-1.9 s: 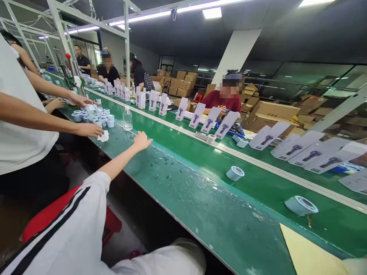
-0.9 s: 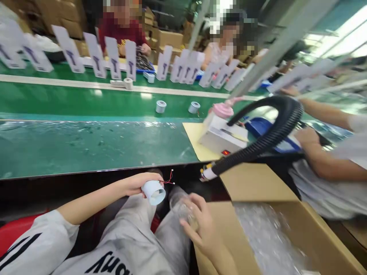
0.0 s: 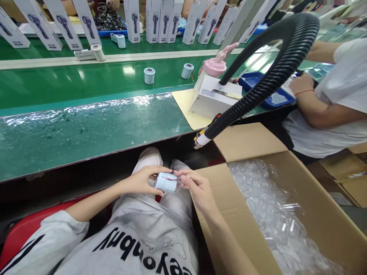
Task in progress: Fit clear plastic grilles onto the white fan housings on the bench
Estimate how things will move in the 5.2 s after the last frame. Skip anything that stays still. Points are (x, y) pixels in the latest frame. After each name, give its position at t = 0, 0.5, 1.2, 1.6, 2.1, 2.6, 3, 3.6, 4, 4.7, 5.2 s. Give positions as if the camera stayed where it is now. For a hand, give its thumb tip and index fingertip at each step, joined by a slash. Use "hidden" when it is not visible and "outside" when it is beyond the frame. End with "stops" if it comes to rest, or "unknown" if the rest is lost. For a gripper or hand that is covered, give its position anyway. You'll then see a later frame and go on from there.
pale blue-white fan housing: (166, 182) (168, 184) (171, 183) (173, 191) (170, 192) (168, 189) (166, 192) (165, 195) (165, 198) (166, 194) (169, 196)
clear plastic grille: (175, 183) (177, 187) (182, 188) (181, 197) (179, 197) (179, 196) (178, 198) (177, 199) (178, 201) (177, 199) (175, 199)
left hand: (166, 197)/(174, 174) (165, 197)/(173, 170) (171, 196)/(174, 171) (172, 204)/(176, 179) (168, 207)/(174, 180) (165, 206)/(173, 173) (163, 212)/(174, 178) (159, 215)/(175, 181) (159, 216)/(175, 183) (163, 211)/(173, 184) (160, 212)/(175, 179)
right hand: (181, 174)/(180, 188) (175, 199)/(175, 180) (181, 195)/(176, 191) (178, 203)/(178, 200) (174, 204)/(173, 196) (176, 205)/(178, 187) (174, 209)/(175, 188) (179, 201)/(174, 187) (180, 189)/(173, 192) (181, 187)/(170, 197) (178, 206)/(172, 183)

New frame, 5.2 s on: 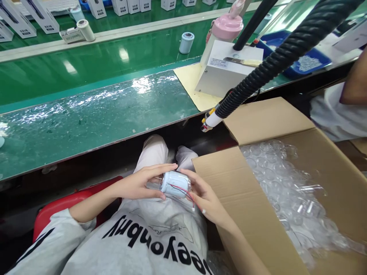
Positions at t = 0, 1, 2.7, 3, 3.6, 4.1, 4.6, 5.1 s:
pale blue-white fan housing: (175, 184) (181, 179) (147, 53) stops
clear plastic grille: (182, 186) (188, 181) (148, 56) stops
pale blue-white fan housing: hidden hidden outside outside (94, 119) (169, 165) (169, 160) (176, 164)
clear plastic grille: hidden hidden hidden hidden hidden (190, 149) (191, 152) (186, 163)
left hand: (167, 201)/(181, 166) (175, 203)/(181, 156) (94, 84)/(85, 71) outside (90, 112)/(100, 114) (177, 162)/(178, 162) (176, 160)/(179, 160) (178, 180)/(185, 156)
right hand: (185, 194)/(177, 170) (183, 197)/(189, 167) unknown

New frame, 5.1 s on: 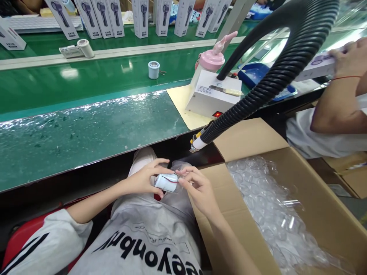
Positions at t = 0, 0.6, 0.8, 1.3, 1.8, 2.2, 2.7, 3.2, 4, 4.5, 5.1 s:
pale blue-white fan housing: (166, 183) (168, 184) (168, 185) (189, 155) (172, 180) (172, 190) (173, 195) (172, 195) (173, 195) (174, 191) (173, 194)
clear plastic grille: (175, 183) (178, 187) (178, 188) (195, 159) (183, 183) (185, 193) (185, 200) (184, 199) (180, 199) (181, 193) (180, 197)
left hand: (168, 199)/(175, 174) (167, 203)/(177, 171) (165, 202)/(175, 168) (190, 159)/(189, 145) (169, 195)/(179, 169) (165, 208)/(182, 178) (165, 213)/(184, 182) (166, 211)/(182, 184) (165, 211)/(180, 175) (171, 208)/(178, 174) (166, 217)/(167, 172)
right hand: (179, 178)/(182, 188) (174, 198)/(176, 182) (174, 198)/(176, 181) (190, 163)/(194, 156) (179, 192)/(180, 176) (186, 196)/(181, 182) (189, 181)/(179, 189) (181, 176)/(171, 203) (180, 207)/(175, 187) (179, 207)/(185, 187) (174, 207)/(180, 189)

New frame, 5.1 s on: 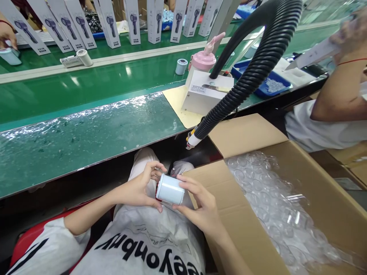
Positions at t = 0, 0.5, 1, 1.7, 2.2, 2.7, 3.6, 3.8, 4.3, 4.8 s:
pale blue-white fan housing: (170, 190) (171, 192) (161, 164) (137, 80) stops
clear plastic grille: (177, 192) (178, 194) (168, 166) (137, 82) stops
pale blue-white fan housing: hidden hidden hidden (14, 155) (14, 155) (105, 160) (163, 182) (163, 180) (166, 186) (167, 189)
clear plastic grille: hidden hidden hidden hidden hidden hidden (171, 181) (175, 182) (176, 190) (178, 190)
left hand: (165, 213)/(165, 169) (168, 209)/(171, 179) (161, 169)/(159, 149) (134, 98)/(129, 84) (8, 152)/outside (90, 144)/(104, 155) (164, 198)/(172, 174) (164, 194)/(171, 170) (161, 206)/(172, 172) (159, 208)/(173, 176)
right hand: (173, 203)/(178, 185) (184, 197)/(176, 198) (243, 176)/(246, 171) unknown

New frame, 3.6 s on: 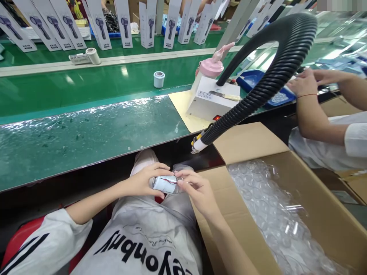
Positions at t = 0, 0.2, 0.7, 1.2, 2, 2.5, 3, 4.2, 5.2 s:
pale blue-white fan housing: (165, 184) (166, 182) (168, 189) (169, 192) (169, 194) (168, 188) (182, 167) (173, 185) (149, 74)
clear plastic grille: (175, 184) (178, 185) (179, 193) (182, 193) (180, 197) (179, 193) (192, 178) (180, 189) (149, 77)
left hand: (167, 200)/(175, 177) (167, 197)/(174, 173) (164, 208)/(176, 175) (162, 211)/(178, 179) (162, 211)/(178, 181) (165, 204)/(174, 177) (180, 175)/(182, 149) (168, 192)/(176, 168) (156, 109)/(154, 98)
right hand: (176, 180)/(180, 192) (176, 191)/(175, 185) (175, 204)/(175, 183) (179, 200)/(177, 182) (183, 180)/(175, 192) (181, 184)/(175, 191) (179, 181)/(190, 169) (184, 184)/(173, 180) (254, 183)/(254, 183)

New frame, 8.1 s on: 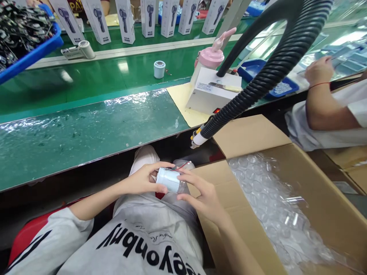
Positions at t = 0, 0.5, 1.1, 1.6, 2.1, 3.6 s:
pale blue-white fan housing: (169, 180) (169, 185) (169, 188) (169, 189) (171, 187) (139, 75)
clear plastic grille: (179, 183) (182, 188) (182, 192) (182, 192) (180, 190) (140, 78)
left hand: (170, 194)/(175, 168) (165, 206)/(178, 171) (164, 207)/(178, 175) (164, 203)/(179, 177) (166, 205)/(177, 171) (130, 98)/(124, 82)
right hand: (176, 195)/(176, 179) (179, 197)/(177, 178) (184, 177)/(178, 183) (183, 171)/(171, 193) (176, 203)/(175, 176) unknown

